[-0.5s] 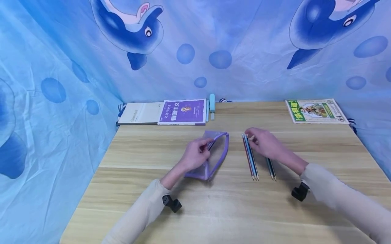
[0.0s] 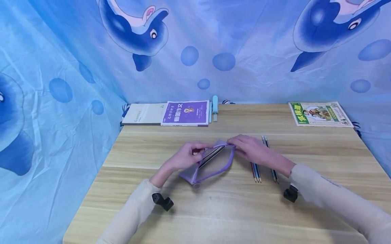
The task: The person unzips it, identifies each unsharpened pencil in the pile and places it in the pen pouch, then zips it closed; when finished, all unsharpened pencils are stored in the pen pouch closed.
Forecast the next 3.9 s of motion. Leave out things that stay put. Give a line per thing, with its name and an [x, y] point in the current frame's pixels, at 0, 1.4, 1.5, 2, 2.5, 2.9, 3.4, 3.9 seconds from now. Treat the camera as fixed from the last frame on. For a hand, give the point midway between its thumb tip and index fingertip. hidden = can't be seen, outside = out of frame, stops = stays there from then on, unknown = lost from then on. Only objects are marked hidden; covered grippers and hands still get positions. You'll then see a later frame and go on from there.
purple mesh pen pouch: [208, 163] [208, 152] [207, 152] [210, 150] [211, 150] [210, 150] [202, 153] [204, 151]
left hand: [204, 152] [186, 164] [186, 164] [186, 165] [185, 161] [181, 159] [173, 156] [171, 154]
right hand: [228, 147] [217, 142] [205, 146] [173, 162] [181, 157] [190, 153] [218, 143] [234, 142]

